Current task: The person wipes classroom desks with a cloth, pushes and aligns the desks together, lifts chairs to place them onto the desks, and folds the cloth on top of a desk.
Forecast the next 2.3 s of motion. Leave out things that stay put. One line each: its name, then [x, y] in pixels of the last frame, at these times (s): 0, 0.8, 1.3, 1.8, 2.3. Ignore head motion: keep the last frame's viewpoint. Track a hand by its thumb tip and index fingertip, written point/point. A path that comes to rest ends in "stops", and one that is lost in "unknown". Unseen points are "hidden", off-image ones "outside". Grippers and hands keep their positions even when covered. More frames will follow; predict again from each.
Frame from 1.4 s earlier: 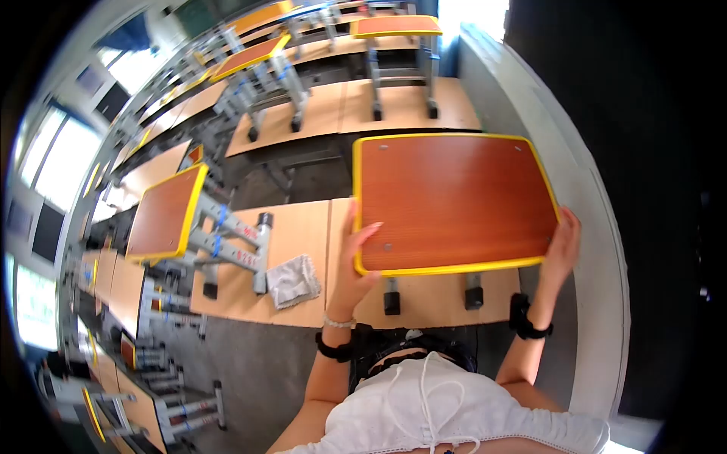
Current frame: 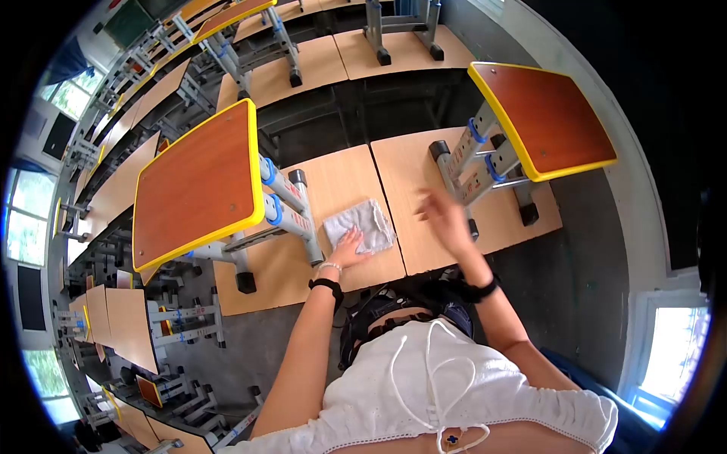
light gray cloth: [359, 227] [370, 256] stops
left hand: [370, 257]/[361, 234] [372, 294]/[381, 270] [372, 281]/[378, 256] [371, 291]/[378, 268] [371, 293]/[378, 269]
right hand: [431, 214]/[427, 199] [391, 286]/[380, 262] stops

